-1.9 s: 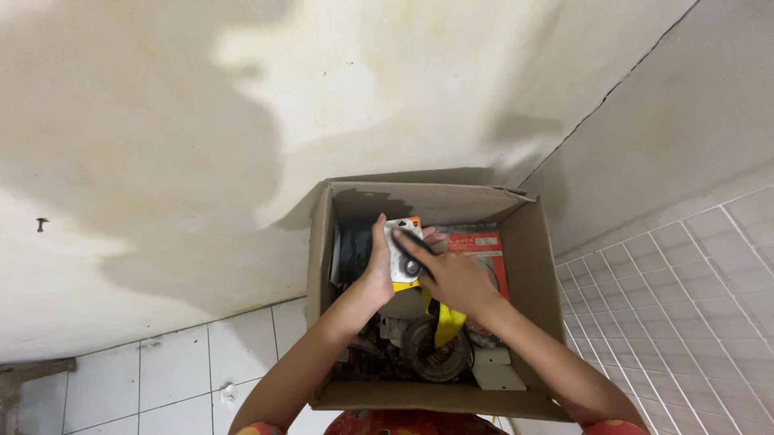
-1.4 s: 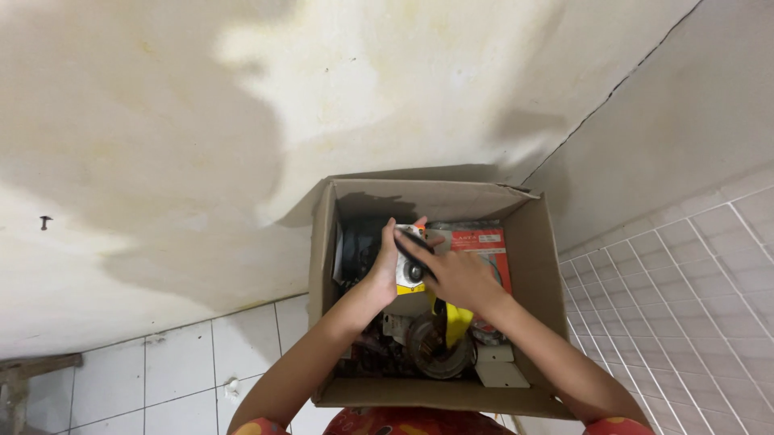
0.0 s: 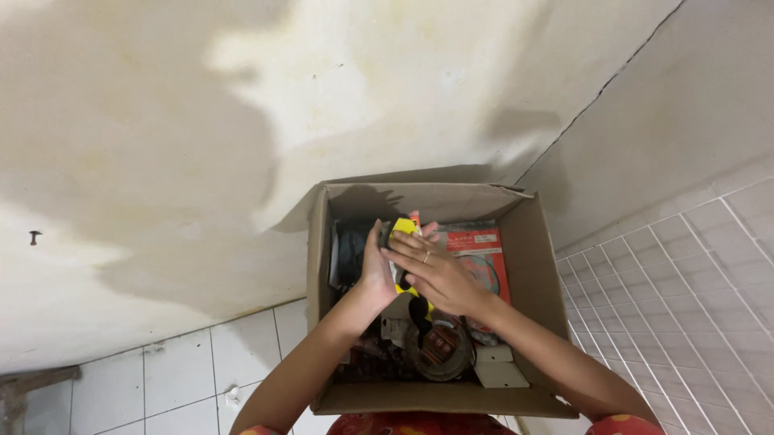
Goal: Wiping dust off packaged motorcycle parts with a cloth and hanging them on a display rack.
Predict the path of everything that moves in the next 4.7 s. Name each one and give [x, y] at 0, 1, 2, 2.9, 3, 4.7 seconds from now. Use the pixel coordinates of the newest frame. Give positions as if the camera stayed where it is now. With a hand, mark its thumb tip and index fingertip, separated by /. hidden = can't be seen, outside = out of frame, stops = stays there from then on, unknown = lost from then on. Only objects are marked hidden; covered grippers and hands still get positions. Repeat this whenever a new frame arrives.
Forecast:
small white carded bearing pack: [406, 256] [410, 258] [405, 240] [385, 223] [384, 224] outside
yellow and dark grey cloth: [411, 266] [436, 291] [421, 264] [410, 269] [405, 272] [643, 401]
left hand: [380, 218]/[421, 214] [389, 227]/[419, 233] [388, 221]/[408, 218] [360, 208]/[380, 197] [357, 205]/[379, 195] outside
right hand: [408, 269]/[386, 248] [425, 249]/[417, 208] [423, 249]/[413, 220] [420, 258]/[410, 227] [419, 270]/[400, 246] outside

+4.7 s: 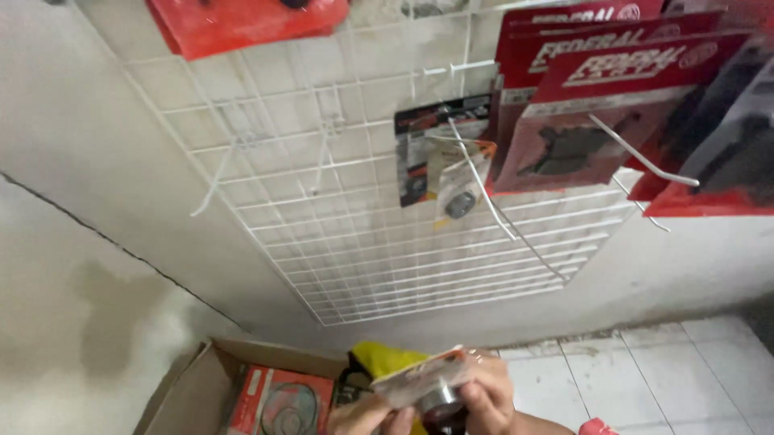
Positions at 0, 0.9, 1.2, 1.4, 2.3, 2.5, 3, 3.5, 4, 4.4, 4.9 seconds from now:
small white carded bearing pack: [428, 382] [624, 205] [626, 190] [616, 179] hidden hidden hidden hidden hidden hidden hidden
yellow and dark grey cloth: [385, 362] [565, 301] [566, 283] [556, 289] [464, 332] [407, 348] outside outside outside outside outside
left hand: [420, 392]/[418, 372] [601, 219]/[597, 191] [597, 203]/[592, 177] [577, 214]/[577, 190] outside/[368, 338] [358, 401]/[343, 375] outside outside outside outside outside
right hand: [462, 388]/[442, 388] [638, 235]/[605, 251] [647, 217]/[616, 213] [649, 235]/[613, 205] [483, 312]/[518, 271] [420, 332]/[458, 319] [370, 343]/[371, 330] [253, 429]/[252, 413] outside outside outside/[178, 412]

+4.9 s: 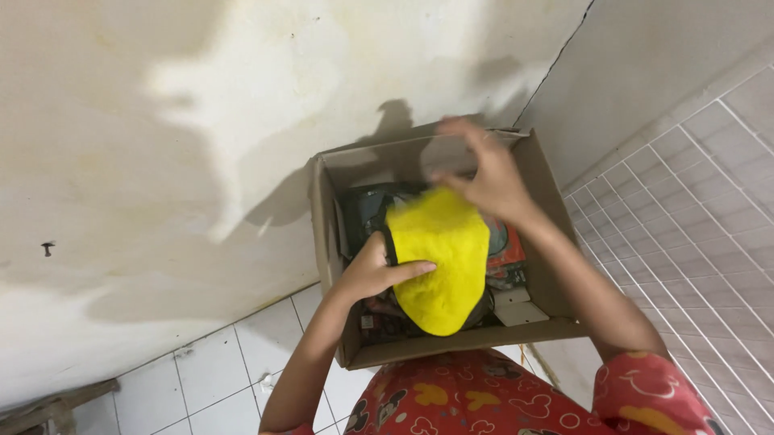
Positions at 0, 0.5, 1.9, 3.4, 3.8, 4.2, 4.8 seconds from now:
yellow and dark grey cloth: [438, 259] [417, 250] [481, 214] [481, 214] [473, 212] [473, 210] [422, 177]
round clear brake shoe pack with red label: [474, 309] [474, 309] [474, 309] [419, 205] [412, 203] [408, 202] [407, 221]
left hand: [432, 270]/[425, 252] [398, 230]/[385, 207] [363, 188]/[372, 185] [393, 198]/[408, 183] [386, 201]/[400, 184] [380, 200]/[395, 181] [362, 183]/[399, 186]
right hand: [432, 181]/[432, 137] [431, 250]/[419, 223] [442, 236]/[438, 239] [454, 170]/[443, 165] [473, 227]/[468, 203] [483, 215]/[478, 204] [389, 232]/[385, 170]

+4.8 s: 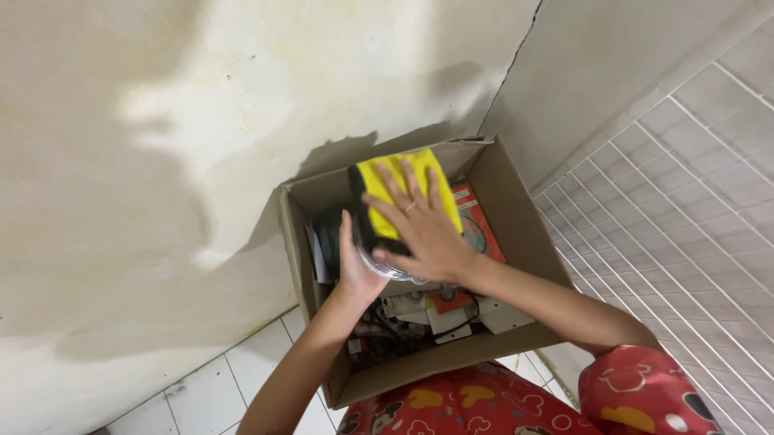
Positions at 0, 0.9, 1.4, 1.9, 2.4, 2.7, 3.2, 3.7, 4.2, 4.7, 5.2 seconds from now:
yellow and dark grey cloth: [404, 199] [387, 244] [374, 245] [393, 240] [422, 217] [431, 246] [419, 244] [377, 235] [371, 233] [395, 232] [400, 224]
round clear brake shoe pack with red label: [393, 242] [388, 218] [388, 224] [413, 223] [386, 218] [386, 234] [370, 218] [380, 211] [369, 217] [372, 227] [365, 230]
left hand: [344, 209]/[382, 208] [341, 213]/[371, 210] [348, 223]/[368, 204] [364, 209]/[384, 198] [340, 200]/[361, 198] [352, 214]/[383, 217] [338, 212]/[375, 212] [327, 219]/[361, 215] [328, 204]/[358, 197] [326, 212]/[356, 199] [320, 207]/[350, 197]
right hand: [376, 257]/[367, 196] [372, 264]/[354, 224] [368, 255]/[345, 227] [371, 251]/[357, 227] [411, 197]/[426, 162] [420, 261]/[433, 226] [427, 243]/[409, 220] [354, 276]/[327, 255] [373, 229]/[351, 202] [378, 219]/[400, 146] [421, 210]/[443, 135]

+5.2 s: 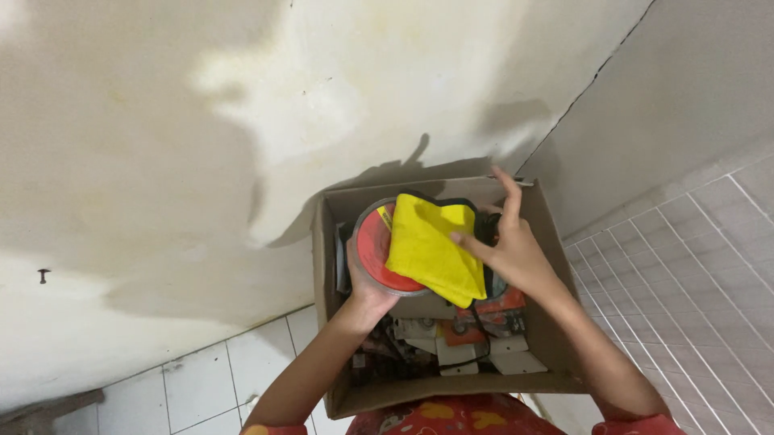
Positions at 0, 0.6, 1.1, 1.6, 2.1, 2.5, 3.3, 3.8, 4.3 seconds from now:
yellow and dark grey cloth: [435, 248] [413, 230] [448, 221] [417, 256] [433, 259] [433, 269] [423, 247] [427, 261] [487, 243]
round clear brake shoe pack with red label: [397, 247] [396, 247] [404, 248] [412, 252] [400, 245] [406, 250] [399, 244] [398, 236] [431, 238]
left hand: [358, 218]/[388, 212] [361, 221]/[381, 218] [365, 223]/[384, 224] [372, 219]/[391, 216] [367, 221]/[392, 216] [370, 223]/[398, 218] [366, 220]/[398, 218] [370, 218]/[400, 212] [397, 239]/[410, 230]
right hand: [460, 238]/[493, 169] [432, 257]/[419, 231] [451, 247]/[467, 236] [406, 281]/[381, 248] [420, 266]/[401, 227] [418, 263]/[412, 224] [408, 243]/[399, 199] [413, 279]/[412, 222] [470, 222]/[470, 194]

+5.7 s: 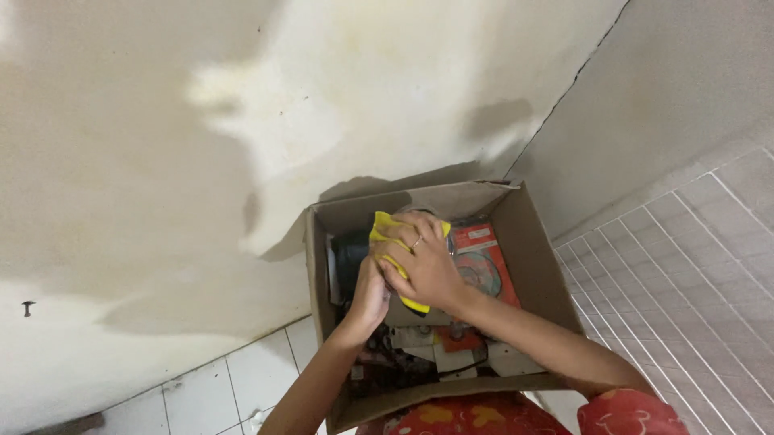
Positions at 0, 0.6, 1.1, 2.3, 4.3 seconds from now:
yellow and dark grey cloth: [404, 254] [431, 232] [423, 228] [453, 237] [510, 359]
round clear brake shoe pack with red label: [411, 249] [398, 241] [410, 257] [417, 259] [504, 324]
left hand: [371, 244]/[397, 247] [351, 230]/[377, 225] [369, 237]/[395, 236] [371, 235]/[401, 234] [544, 301]/[520, 314]
right hand: [379, 258]/[379, 248] [437, 240]/[419, 215] [393, 237]/[385, 213] [443, 215]/[419, 197] [503, 364]/[499, 341]

